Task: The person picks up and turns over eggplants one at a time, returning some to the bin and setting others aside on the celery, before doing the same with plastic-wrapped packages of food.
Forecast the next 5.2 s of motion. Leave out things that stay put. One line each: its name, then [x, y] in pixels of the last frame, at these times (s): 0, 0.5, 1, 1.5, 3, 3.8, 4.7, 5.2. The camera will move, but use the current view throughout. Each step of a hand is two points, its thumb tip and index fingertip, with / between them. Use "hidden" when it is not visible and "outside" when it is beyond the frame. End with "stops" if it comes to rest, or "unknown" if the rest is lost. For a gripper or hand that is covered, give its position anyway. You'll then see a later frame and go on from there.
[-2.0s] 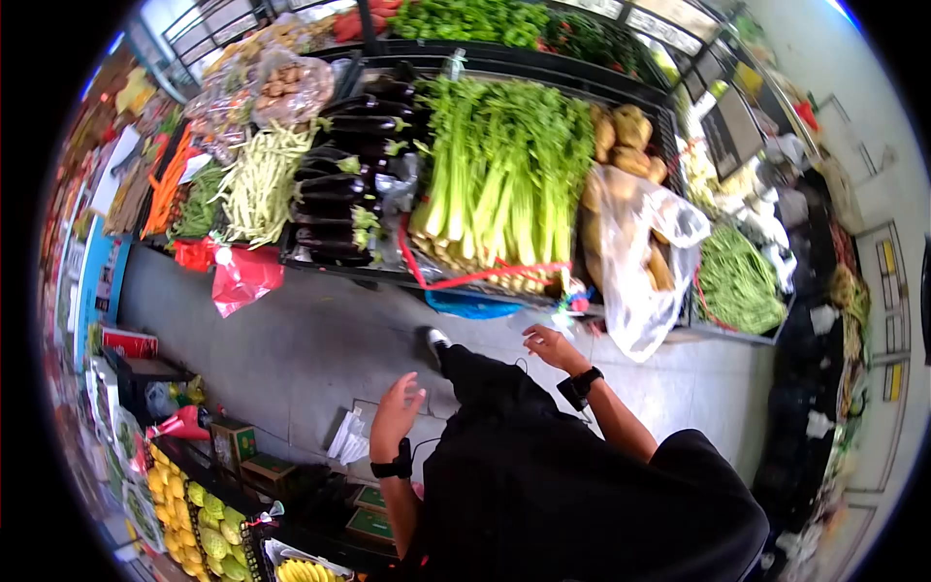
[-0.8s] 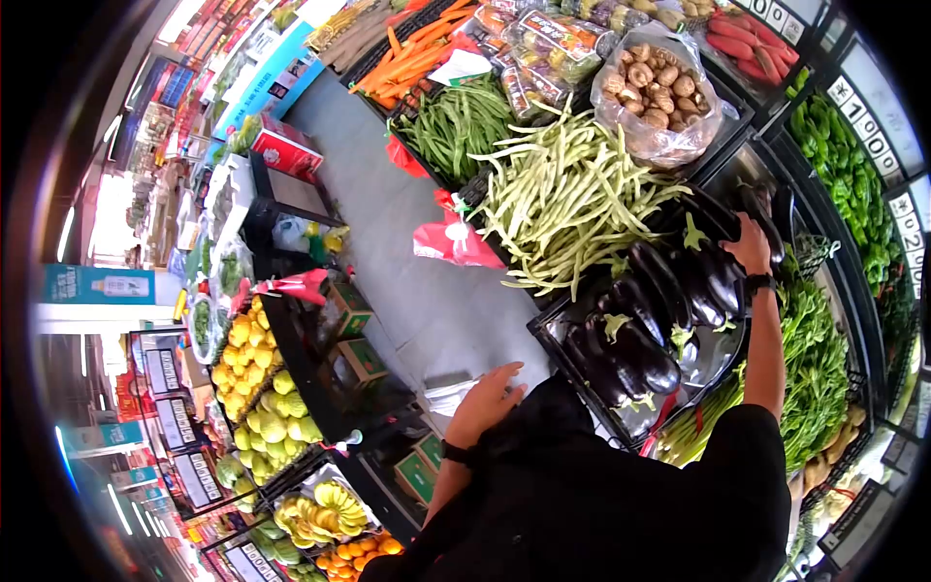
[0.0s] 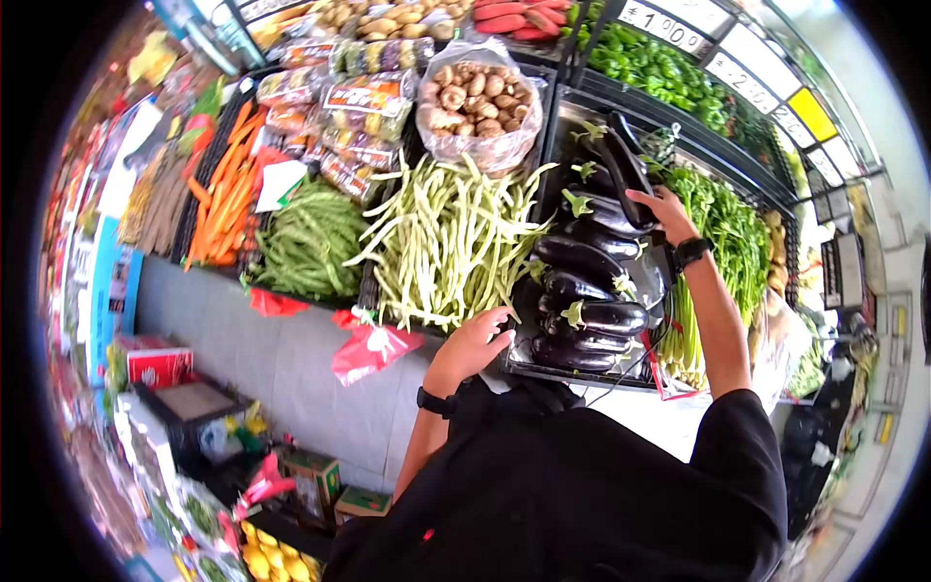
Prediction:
slim purple eggplant: [626, 172] [624, 210] [616, 173] [581, 133] [572, 133] stops
large glossy eggplant: hidden [612, 157] [612, 157] [614, 156] [652, 166] [583, 144] [574, 135] [600, 127]
eggplant with brown rotten patch: hidden hidden [607, 134] [607, 134] hidden [608, 140] [632, 130] [662, 153]
left hand: [512, 334]/[508, 311] [544, 260]/[545, 234] [611, 184]/[601, 191] [589, 146]/[570, 143] [651, 148]/[650, 161] [609, 128]/[599, 138] [597, 124]/[584, 131] [623, 126]/[604, 138]
right hand: [631, 189]/[639, 194] [637, 215]/[617, 230] [633, 183]/[620, 202] [612, 156]/[614, 157] [693, 175]/[672, 171] [621, 156]/[624, 151] [639, 145]/[650, 141] [674, 160]/[668, 157]

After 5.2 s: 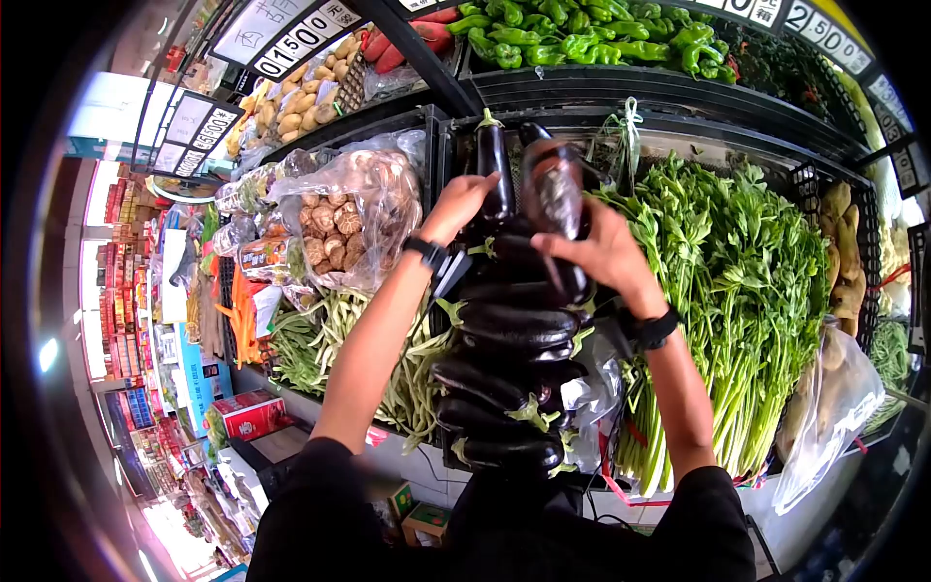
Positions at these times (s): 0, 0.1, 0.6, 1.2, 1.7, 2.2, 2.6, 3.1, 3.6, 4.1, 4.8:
slim purple eggplant: [459, 196] [459, 196] [459, 196] [459, 196] [459, 196] [459, 196] [459, 196] [459, 196] [460, 187] [461, 177] [453, 178]
large glossy eggplant: [495, 170] [491, 164] [491, 164] [491, 164] [491, 164] [488, 175] [482, 289] [482, 365] [494, 367] stops
eggplant with brown rotten patch: [556, 208] [525, 238] [418, 292] [379, 340] [374, 392] [363, 410] [364, 427] [382, 419] [458, 232] [504, 167] [505, 172]
dark purple eggplant: [535, 135] [535, 135] [541, 147] [538, 159] [550, 168] [550, 168] [550, 168] [550, 168] [550, 168] [550, 168] [556, 158]
left hand: [498, 173]/[493, 193] [470, 187]/[500, 210] [389, 277]/[405, 270] [358, 333]/[368, 322] [356, 389]/[361, 371] [324, 419]/[349, 389] [323, 434]/[353, 406] [343, 425]/[365, 397] [421, 207]/[444, 222] [463, 212]/[449, 198] [316, 238]/[351, 248]
right hand: [540, 243]/[565, 213] [514, 276]/[543, 237] [534, 159]/[553, 145] [521, 180]/[533, 175] [473, 198]/[521, 190] [477, 203]/[501, 201] [508, 355]/[514, 296] [518, 398]/[508, 352] [434, 271]/[443, 234] [478, 176]/[514, 186] [552, 186]/[578, 167]

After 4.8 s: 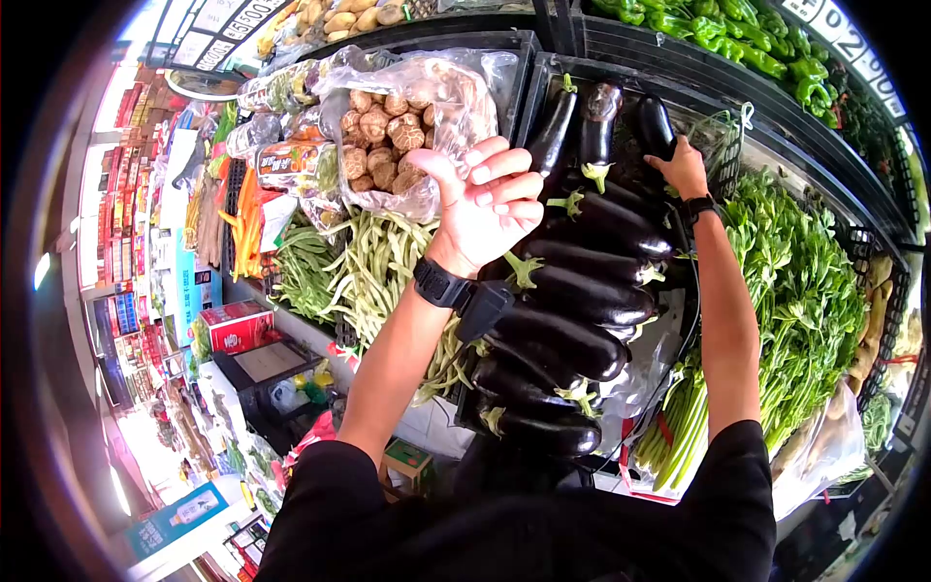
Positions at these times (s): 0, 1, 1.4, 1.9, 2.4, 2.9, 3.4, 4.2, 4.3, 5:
eggplant with brown rotten patch: [598, 127] [597, 124] [598, 119] [597, 122] [588, 139] [585, 109] [585, 123] stops
dark purple eggplant: [658, 131] [662, 107] [631, 126] [638, 133] stops
plump purple eggplant: [620, 224] [620, 224] [620, 224] [620, 224] [620, 224] [620, 224] [620, 224] [627, 228] [629, 226] outside
left hand: [401, 147]/[459, 173] [607, 163]/[579, 152] [602, 161]/[578, 150] [598, 161]/[584, 151] [573, 109]/[583, 134] [564, 99]/[573, 106] [549, 169]/[539, 141] [500, 279]/[498, 253] [481, 302]/[483, 278] outside/[460, 543]
right hand: [645, 158]/[675, 147] [649, 100]/[676, 103] [658, 136]/[643, 100] [644, 147]/[621, 142] [624, 166]/[616, 104] [575, 130]/[602, 104] [564, 91]/[603, 90] [592, 244]/[604, 206] [595, 232]/[604, 204] outside

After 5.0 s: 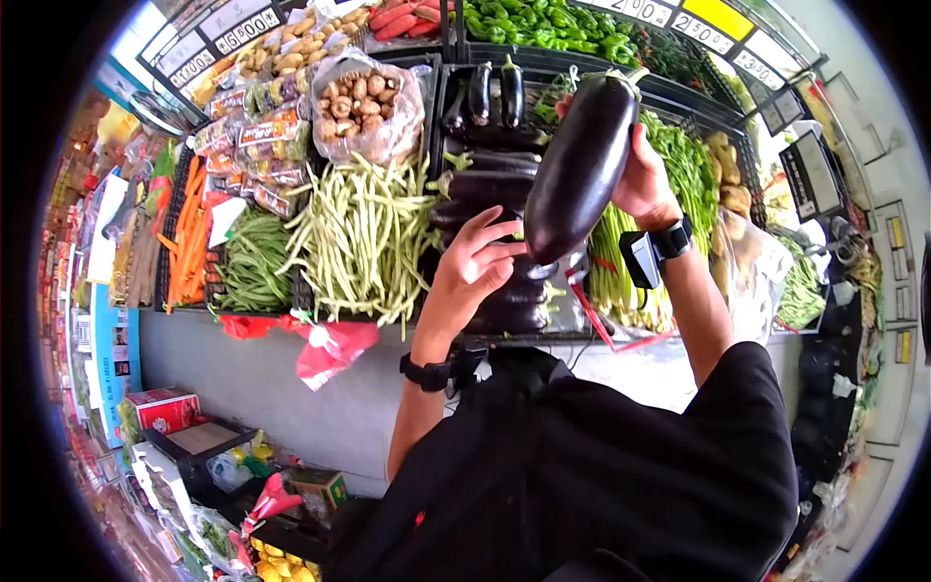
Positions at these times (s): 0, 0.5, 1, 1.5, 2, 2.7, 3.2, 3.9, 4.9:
plump purple eggplant: [582, 164] [541, 251] [553, 129] [537, 101] stops
long purple eggplant: [503, 138] [503, 138] [503, 138] [503, 138] [519, 139] [522, 137] [520, 116] [512, 209] [441, 363]
left hand: [514, 264]/[498, 210] [515, 314]/[539, 292] [543, 145]/[525, 137] [504, 115]/[493, 113] [504, 143]/[502, 131] [505, 144]/[509, 131] [510, 120]/[510, 98] [480, 190]/[532, 204] [457, 389]/[438, 374]
right hand: [644, 123]/[574, 99] [577, 222]/[550, 205] [554, 114]/[563, 120] [529, 98]/[551, 98] [519, 116]/[531, 118] [517, 117]/[532, 115] [535, 95]/[525, 101] [544, 179]/[535, 161] [456, 435]/[454, 373]

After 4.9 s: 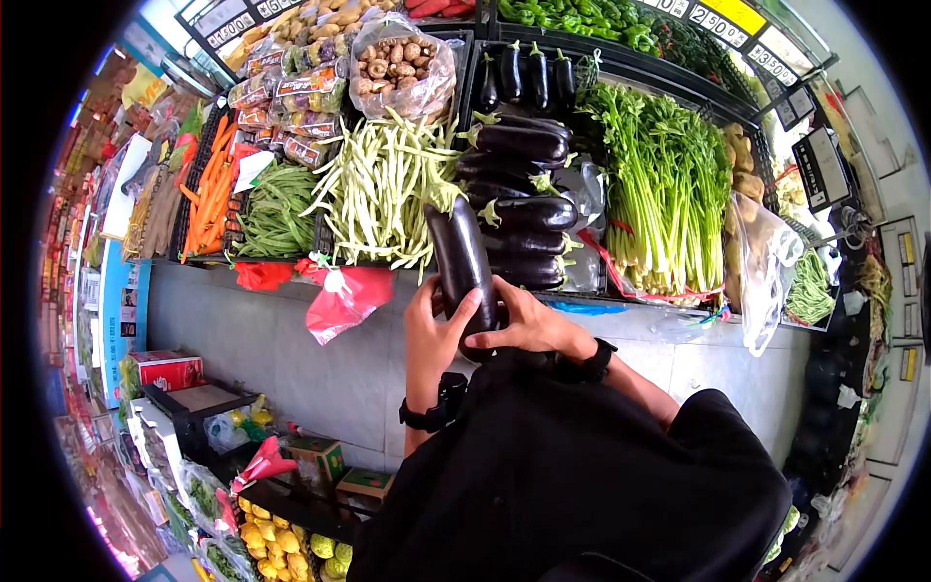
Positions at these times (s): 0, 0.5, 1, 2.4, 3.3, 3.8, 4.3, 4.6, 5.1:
large glossy eggplant: [521, 143] [521, 143] [521, 143] [516, 139] [565, 146] [564, 143] [551, 90] [539, 108] [540, 109]
long purple eggplant: [463, 269] [544, 177] [604, 158] [586, 157] stops
left hand: [477, 291]/[459, 282] [554, 209]/[532, 195] [564, 199]/[550, 182] [551, 197]/[537, 183] [578, 160]/[558, 142] [546, 144]/[542, 145] [523, 80]/[514, 77] [510, 108]/[503, 112] [515, 137]/[524, 109]
right hand: [471, 344]/[473, 287] [552, 230]/[551, 206] [596, 171]/[610, 178] [542, 159]/[547, 124] [604, 159]/[569, 161] [585, 167]/[585, 168] [575, 108]/[580, 82] [561, 114]/[563, 93] [559, 145]/[560, 114]

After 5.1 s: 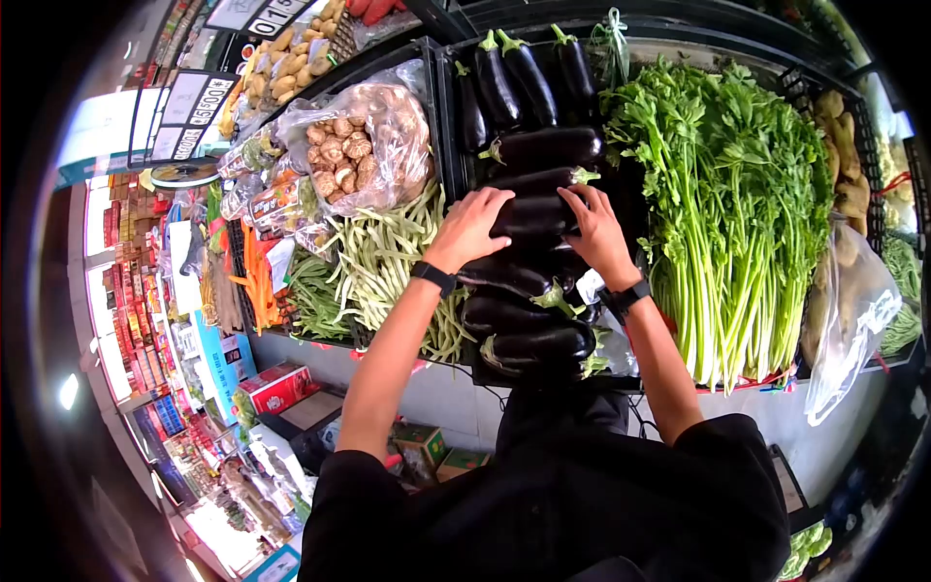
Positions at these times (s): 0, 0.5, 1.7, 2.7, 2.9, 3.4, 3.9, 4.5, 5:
long eggplant with large green stem: [532, 218] [512, 381] [505, 478] [619, 301] [618, 305] [613, 297] stops
thick glossy eggplant: [541, 345] [541, 345] [541, 345] [541, 345] [541, 345] [535, 345] [530, 361] [544, 429] [535, 448]
left hand: [504, 240]/[509, 189] [475, 411]/[480, 370] [456, 486]/[490, 491] [615, 374]/[609, 342] [610, 389]/[610, 362] [509, 373]/[508, 355] [491, 382]/[499, 362] [515, 478]/[530, 448] [544, 487]/[529, 454]
right hand: [569, 235]/[561, 190] [546, 416]/[545, 377] [514, 505]/[509, 483] [621, 358]/[649, 335] [619, 369]/[634, 341] [562, 376]/[565, 338] [533, 402]/[553, 374] [570, 471]/[524, 438] [554, 519]/[566, 467]

